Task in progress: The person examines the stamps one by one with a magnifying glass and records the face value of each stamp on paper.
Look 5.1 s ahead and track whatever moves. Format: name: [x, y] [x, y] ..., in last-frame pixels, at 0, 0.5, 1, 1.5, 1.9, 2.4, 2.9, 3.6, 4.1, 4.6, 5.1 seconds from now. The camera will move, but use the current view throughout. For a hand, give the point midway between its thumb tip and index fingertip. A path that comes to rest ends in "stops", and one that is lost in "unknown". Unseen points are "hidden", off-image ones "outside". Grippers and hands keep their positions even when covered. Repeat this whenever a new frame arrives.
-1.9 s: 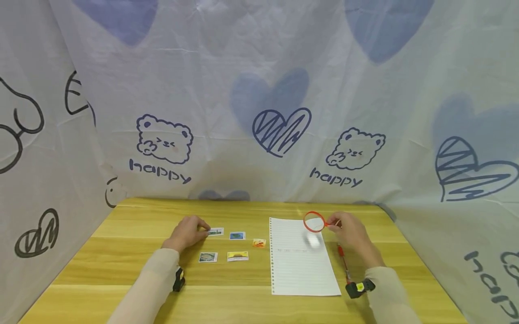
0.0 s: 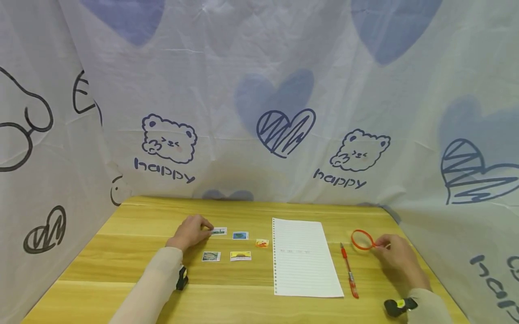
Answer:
red-orange magnifying glass: [364, 240] [371, 245] [372, 248] [372, 249] [372, 249] [376, 247] stops
left hand: [213, 227] [213, 227] [213, 227] [213, 227] [213, 227] [214, 225] [233, 228] [268, 252] [274, 260] [272, 266] [274, 264]
right hand: [367, 244] [375, 247] [376, 249] [376, 251] [376, 251] [371, 239] [347, 241] [340, 250] [338, 252] [341, 254] [345, 256]

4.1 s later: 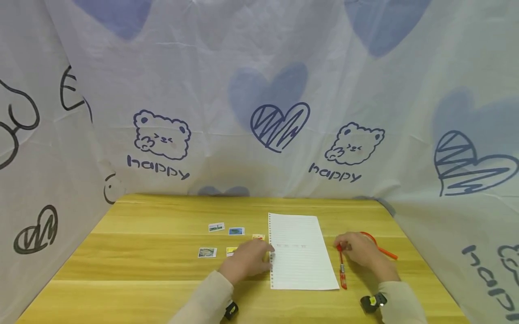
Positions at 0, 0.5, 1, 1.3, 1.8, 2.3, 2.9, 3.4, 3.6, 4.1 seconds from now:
red pen: [342, 265] [347, 267] [350, 270] [346, 270] [350, 268] [337, 248] [336, 222] [333, 230] stops
right hand: [333, 246] [336, 248] [340, 250] [339, 251] [338, 247] [331, 237] [319, 229] [311, 231] [307, 233] [307, 234]

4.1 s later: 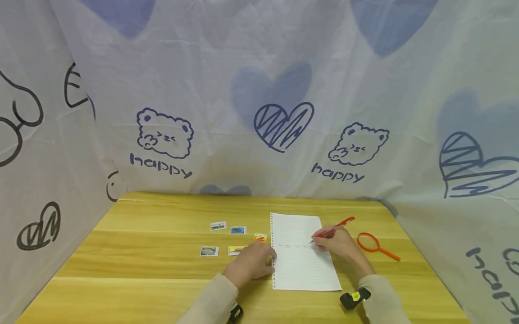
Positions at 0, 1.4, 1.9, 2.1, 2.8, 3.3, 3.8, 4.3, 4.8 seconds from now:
red pen: [333, 229] [333, 230] [334, 229] [335, 229] [335, 228] [335, 228] [335, 229] [344, 233] [353, 239]
right hand: [309, 235] [311, 239] [312, 238] [313, 237] [313, 237] [313, 238] [313, 236] [324, 235] [333, 232]

